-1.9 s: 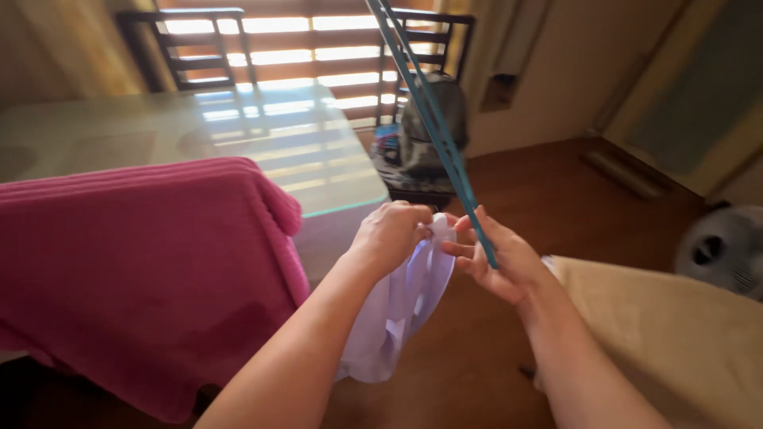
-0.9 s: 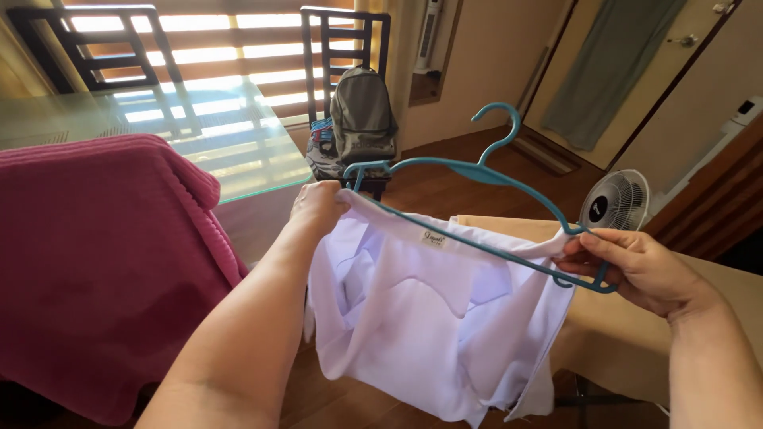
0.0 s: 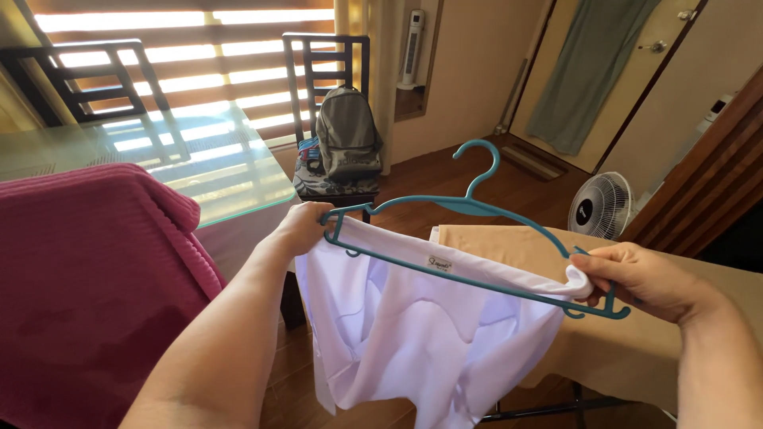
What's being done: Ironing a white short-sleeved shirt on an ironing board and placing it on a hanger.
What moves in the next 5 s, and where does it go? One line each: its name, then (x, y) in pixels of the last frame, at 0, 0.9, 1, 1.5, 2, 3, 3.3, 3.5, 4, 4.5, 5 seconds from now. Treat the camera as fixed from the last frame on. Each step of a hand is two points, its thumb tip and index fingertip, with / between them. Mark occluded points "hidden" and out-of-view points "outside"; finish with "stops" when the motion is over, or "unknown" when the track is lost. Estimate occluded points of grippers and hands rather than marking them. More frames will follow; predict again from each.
white short-sleeved shirt: (423, 328) (438, 330) (433, 331) (418, 285) (412, 275) (415, 312) (412, 311) (415, 304) (423, 299) (386, 305) (428, 304)
teal plastic hanger: (465, 224) (472, 240) (457, 285) (433, 205) (428, 207) (407, 223) (402, 222) (399, 218) (405, 216) (421, 221) (444, 218)
left hand: (331, 227)/(334, 220) (334, 232)/(337, 228) (334, 230)/(339, 220) (363, 238)/(364, 229) (427, 204)/(414, 187) (401, 215)/(388, 196) (395, 216)/(381, 196) (390, 212)/(376, 196) (405, 207)/(389, 192) (412, 216)/(406, 192) (433, 219)/(442, 184)
right hand: (581, 256)/(597, 285) (597, 258)/(626, 296) (576, 269)/(600, 304) (502, 243)/(514, 267) (519, 235)/(517, 256) (534, 254)/(517, 226) (537, 246)/(528, 239) (547, 224)/(543, 228) (557, 192)/(552, 194) (486, 204)/(472, 216) (446, 152)/(454, 156)

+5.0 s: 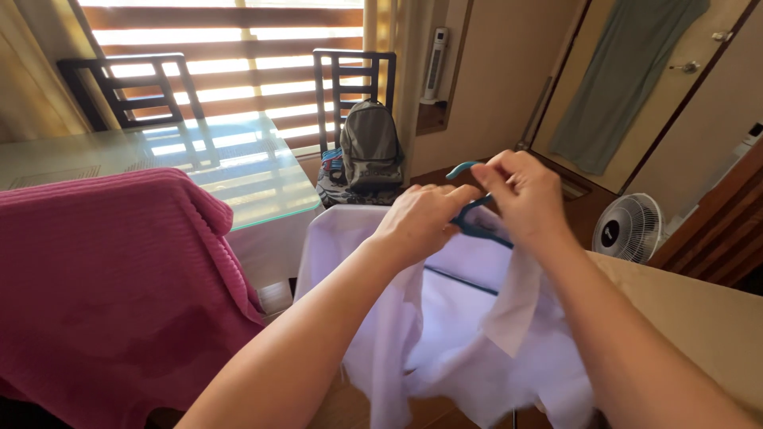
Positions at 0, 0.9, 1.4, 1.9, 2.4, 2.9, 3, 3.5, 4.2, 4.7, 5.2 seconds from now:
white short-sleeved shirt: (453, 322) (499, 323) (500, 314) (506, 315) (511, 318) (515, 321) (512, 326) (496, 318) (644, 367) outside outside
teal plastic hanger: (471, 236) (543, 234) (531, 229) (521, 227) (529, 221) (543, 230) (543, 233) (521, 232) (747, 298) outside hidden
left hand: (460, 237)/(470, 202) (401, 216)/(402, 206) (395, 210)/(395, 202) (496, 233)/(481, 219) (508, 249)/(503, 241) (484, 244)/(486, 230) (495, 251)/(491, 236) (500, 244)/(484, 238) (701, 284)/(675, 267) outside unknown
right hand: (476, 171)/(483, 174) (551, 168)/(543, 188) (569, 165)/(563, 189) (557, 160)/(550, 185) (567, 151)/(558, 175) (577, 158)/(569, 181) (572, 158)/(563, 181) (552, 166)/(542, 182) outside outside unknown

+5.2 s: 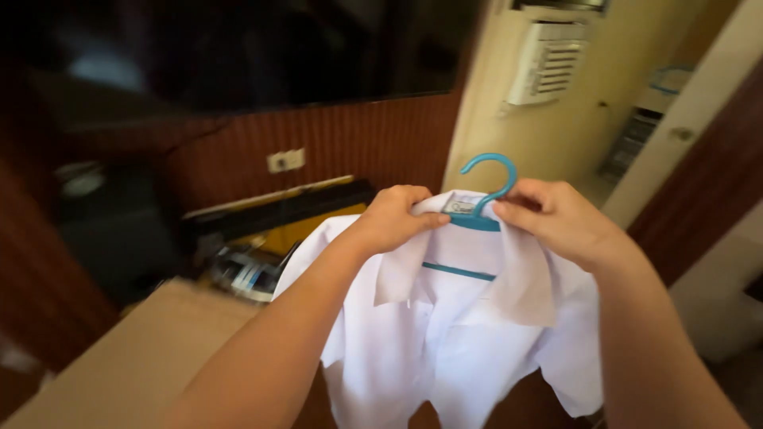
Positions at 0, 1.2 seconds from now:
white short-sleeved shirt: (447, 316) (556, 170)
teal plastic hanger: (473, 224) (600, 107)
left hand: (444, 220)/(431, 212) (586, 100)/(579, 101)
right hand: (500, 202)/(498, 208) (625, 118)/(618, 117)

